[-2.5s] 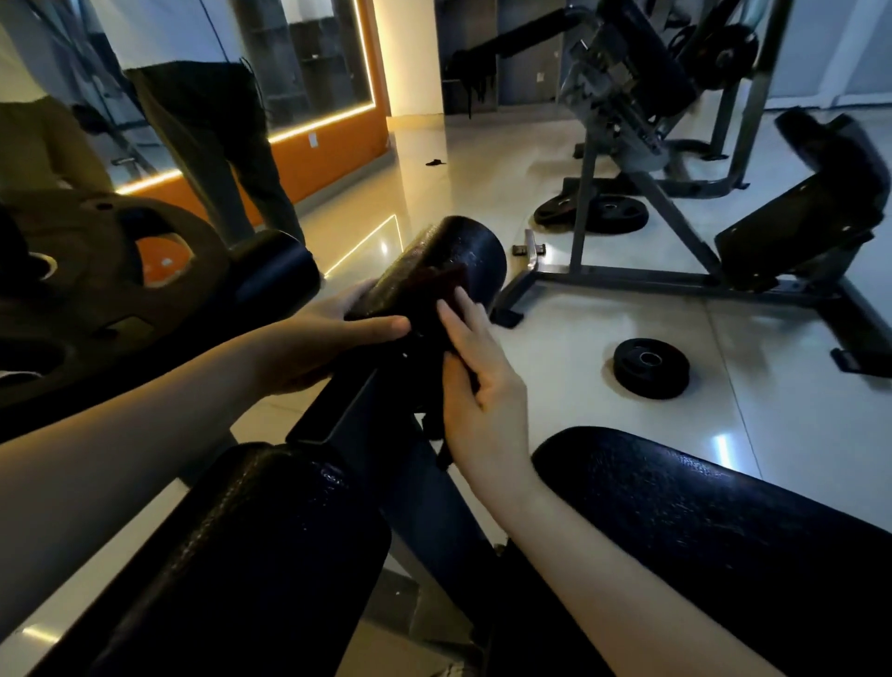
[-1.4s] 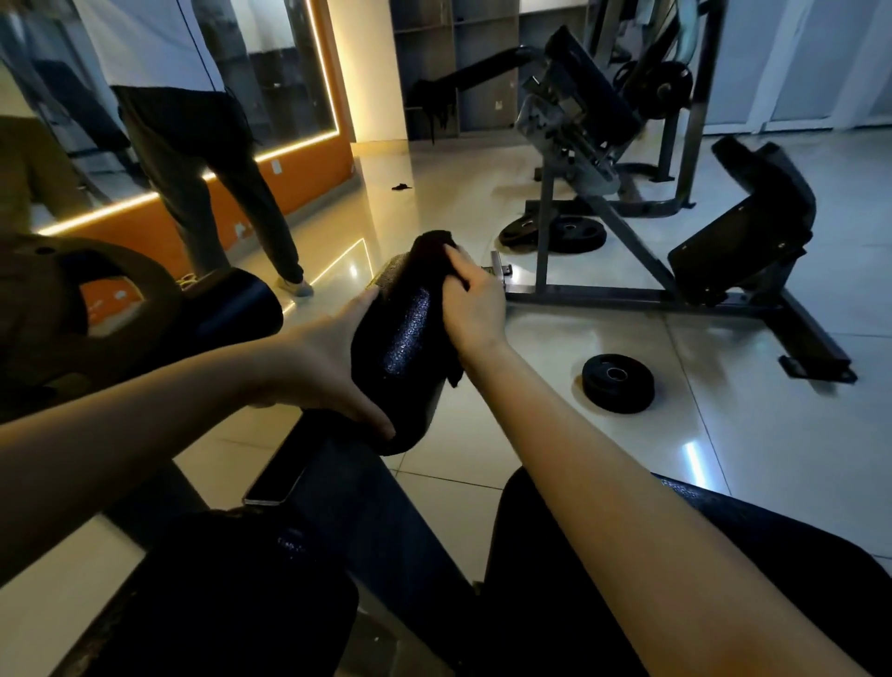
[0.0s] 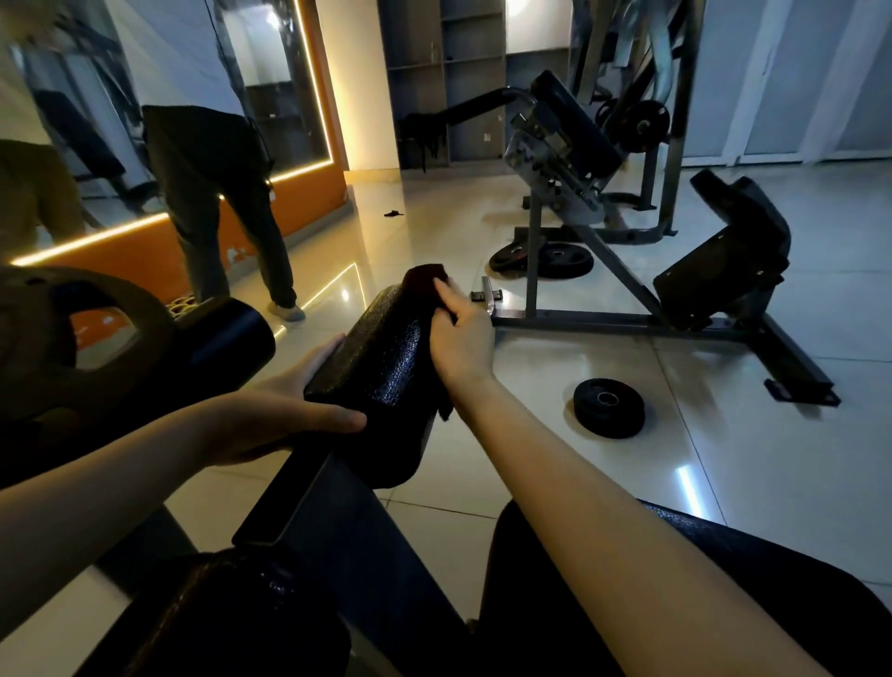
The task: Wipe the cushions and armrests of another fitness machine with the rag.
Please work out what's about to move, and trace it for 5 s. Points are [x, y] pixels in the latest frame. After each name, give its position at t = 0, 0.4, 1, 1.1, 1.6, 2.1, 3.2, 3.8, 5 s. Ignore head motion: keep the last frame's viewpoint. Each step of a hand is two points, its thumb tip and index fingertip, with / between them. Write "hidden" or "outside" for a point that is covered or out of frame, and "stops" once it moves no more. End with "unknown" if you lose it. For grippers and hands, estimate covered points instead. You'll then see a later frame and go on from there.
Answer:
dark red rag: [425, 290] [413, 378] [440, 302] [437, 323] [443, 306] [415, 371] [637, 560] outside [827, 671]
black padded roller cushion: [382, 380] [386, 373] [404, 376] [403, 377] [395, 377] stops
left hand: [354, 442]/[364, 336] [374, 434]/[358, 341] [400, 467]/[382, 309] [399, 468]/[379, 313] [387, 443]/[375, 320] [371, 431]/[365, 330] [501, 543]/[527, 397] outside/[565, 582] outside/[661, 604]
right hand: [438, 314]/[433, 280] [412, 433]/[414, 371] [442, 322]/[444, 290] [435, 354]/[437, 312] [448, 325]/[453, 291] [420, 411]/[428, 355] [649, 587]/[643, 542] outside outside/[845, 670]

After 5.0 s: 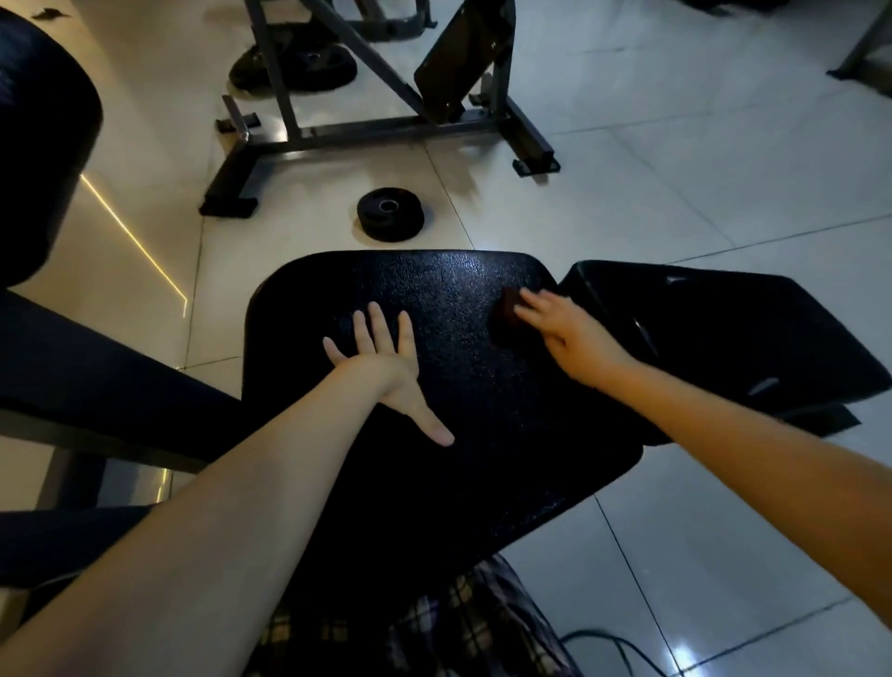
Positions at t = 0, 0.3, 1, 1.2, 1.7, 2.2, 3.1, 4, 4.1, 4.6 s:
dark red rag: [510, 315] [512, 270] [486, 271] [489, 272] [479, 313] [469, 358] [422, 373] [375, 394] [341, 332] [295, 359]
left hand: [445, 449]/[398, 314] [450, 449]/[399, 315] [456, 444]/[398, 314] [477, 417]/[403, 317] [474, 413]/[408, 316] [421, 404]/[382, 310] [413, 412]/[308, 319] [382, 453]/[298, 348] [382, 449]/[294, 348] [367, 493]/[284, 390]
right hand: [554, 336]/[519, 310] [539, 289]/[517, 265] [519, 284]/[492, 258] [521, 293]/[496, 269] [517, 323]/[481, 299] [520, 386]/[476, 363] [462, 409]/[426, 388] [416, 407]/[373, 404] [387, 347]/[338, 336] [343, 379]/[297, 375]

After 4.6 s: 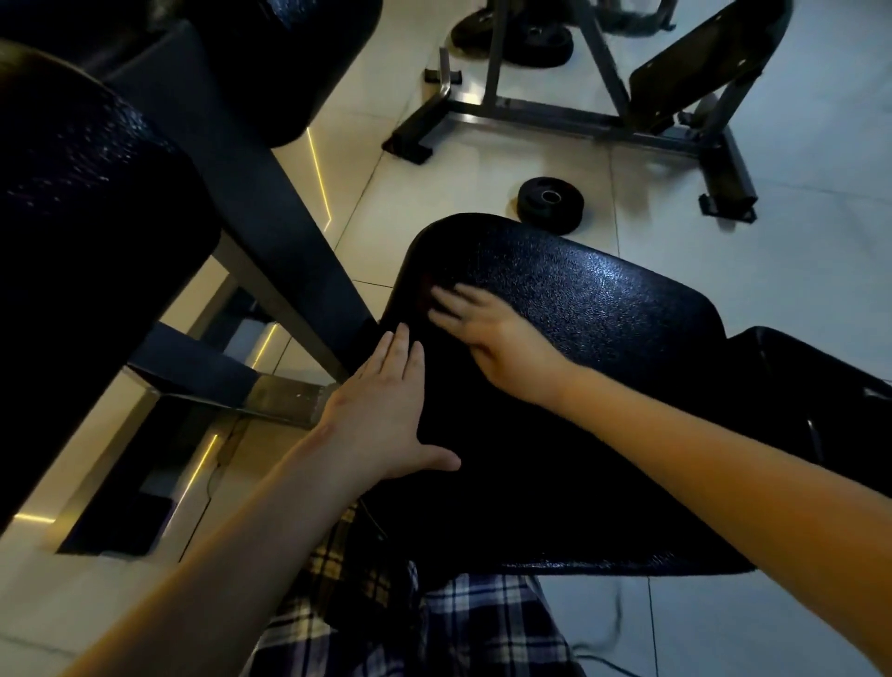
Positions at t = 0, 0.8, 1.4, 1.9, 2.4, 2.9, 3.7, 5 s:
dark red rag: [439, 303] [352, 383] [331, 480] [341, 490] [347, 549] [381, 570] outside [706, 580]
left hand: [460, 453]/[422, 326] [338, 397]/[344, 362] [370, 344]/[397, 312] [432, 422]/[437, 357] [453, 471]/[459, 356] [458, 473]/[462, 351] [468, 479]/[471, 362] [534, 503]/[571, 463]
right hand: [473, 340]/[434, 318] [411, 403]/[360, 399] [408, 503]/[353, 492] [370, 517]/[332, 489] [399, 573]/[373, 562] [450, 581]/[420, 583] outside [665, 578]/[722, 585]

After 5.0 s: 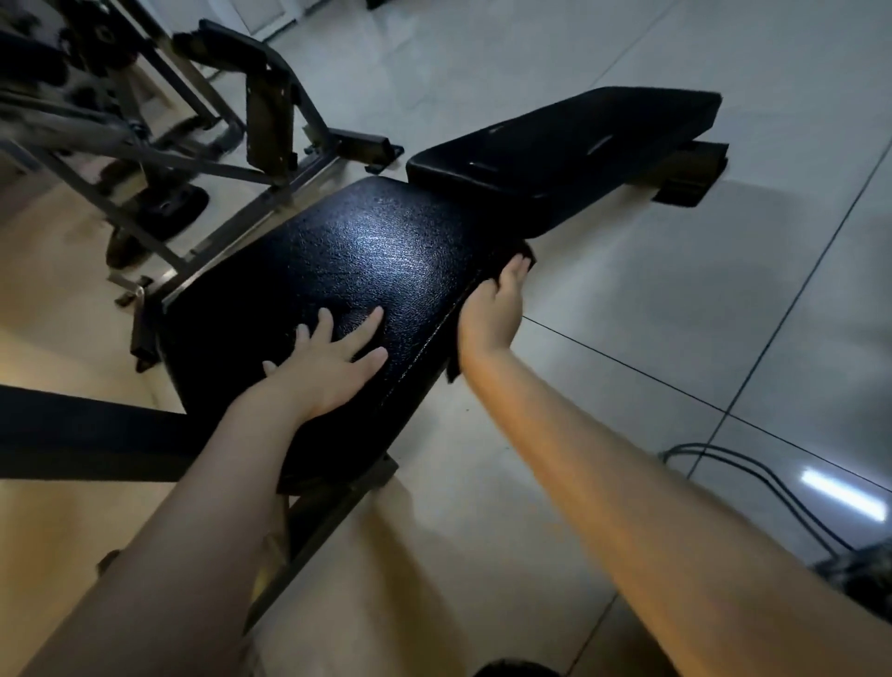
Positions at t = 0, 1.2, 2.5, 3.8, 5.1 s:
dark red rag: [507, 265] [421, 390] [440, 362] [312, 531] [448, 134]
left hand: [384, 347]/[380, 308] [350, 382]/[348, 336] [341, 402]/[339, 350] [280, 429]/[269, 380] outside/[427, 24]
right hand: [493, 291]/[520, 260] [379, 432]/[420, 381] [416, 396]/[443, 338] [286, 509]/[293, 498] outside/[434, 44]

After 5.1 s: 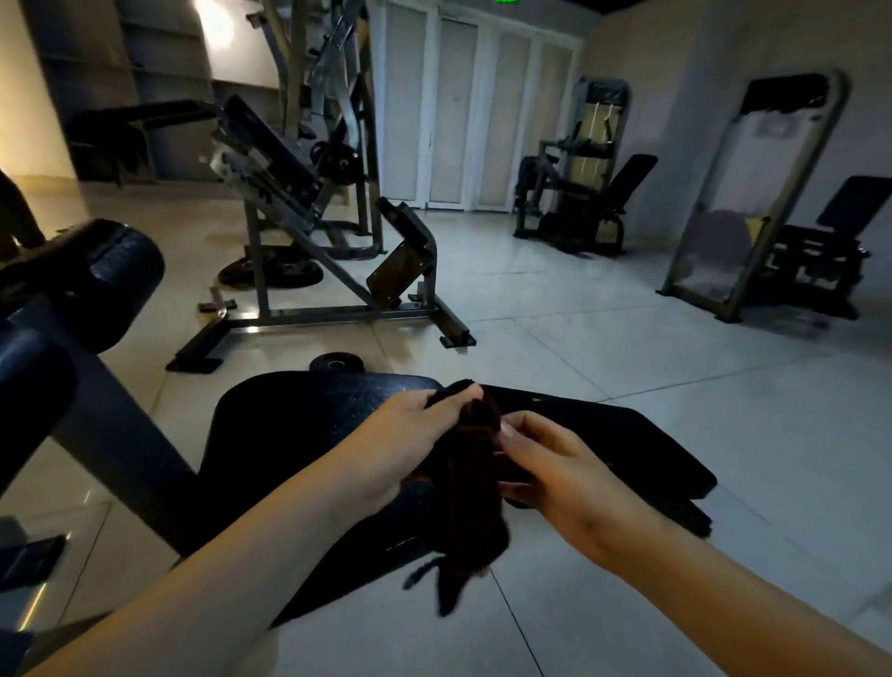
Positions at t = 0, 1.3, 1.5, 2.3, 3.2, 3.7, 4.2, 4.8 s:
dark red rag: [464, 491] [560, 448] [615, 445] [534, 437] [513, 430] [494, 400] [492, 401] [529, 445]
left hand: [483, 389]/[488, 427] [535, 401]/[521, 398] [520, 467]/[505, 415] [499, 511]/[482, 425] [448, 492]/[418, 407] [460, 482]/[433, 404] [467, 474]/[434, 403] [469, 473]/[437, 403]
right hand: [493, 433]/[484, 442] [563, 403]/[554, 401] [599, 391]/[598, 401] [501, 434]/[512, 412] [488, 438]/[485, 408] [475, 411]/[471, 387] [469, 407]/[466, 382] [521, 470]/[508, 434]

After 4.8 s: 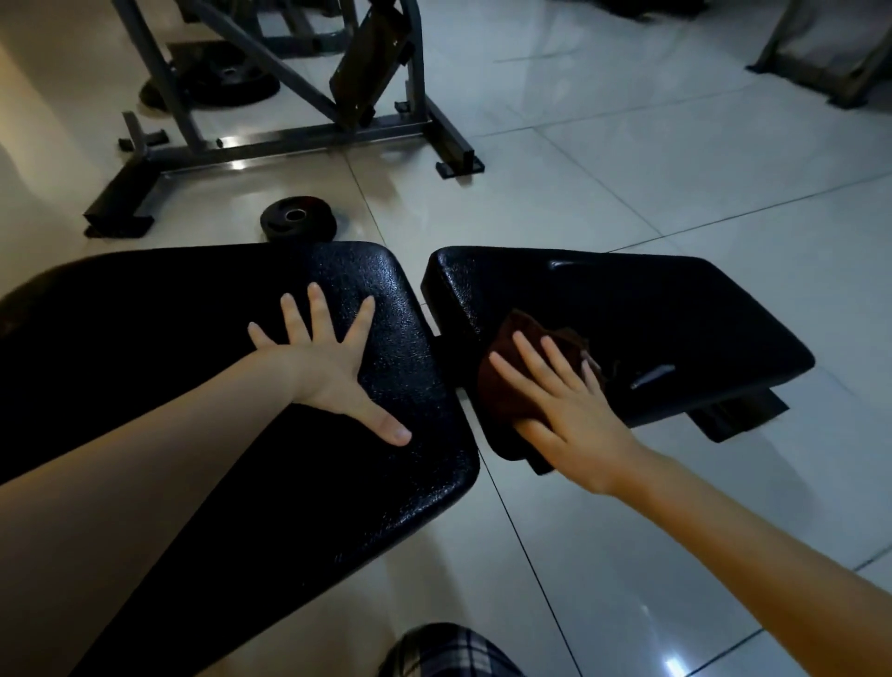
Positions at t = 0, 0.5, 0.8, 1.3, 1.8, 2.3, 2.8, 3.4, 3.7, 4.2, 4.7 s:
dark red rag: [534, 374] [636, 339] [640, 345] [624, 359] [620, 355] [694, 343] [614, 327] [586, 314] [653, 301] [573, 283] [543, 261]
left hand: [413, 447]/[373, 298] [423, 442]/[377, 291] [425, 444]/[379, 293] [528, 440]/[515, 298] [515, 443]/[517, 298] [522, 441]/[518, 296] [539, 324]/[492, 235] unknown
right hand: [518, 416]/[496, 354] [611, 350]/[610, 310] [610, 347]/[611, 313] [607, 379]/[590, 331] [585, 373]/[588, 327] [670, 347]/[673, 317] [607, 362]/[591, 305] [557, 349]/[543, 292] [632, 303]/[634, 274] [567, 312]/[550, 266] [522, 279]/[515, 242]

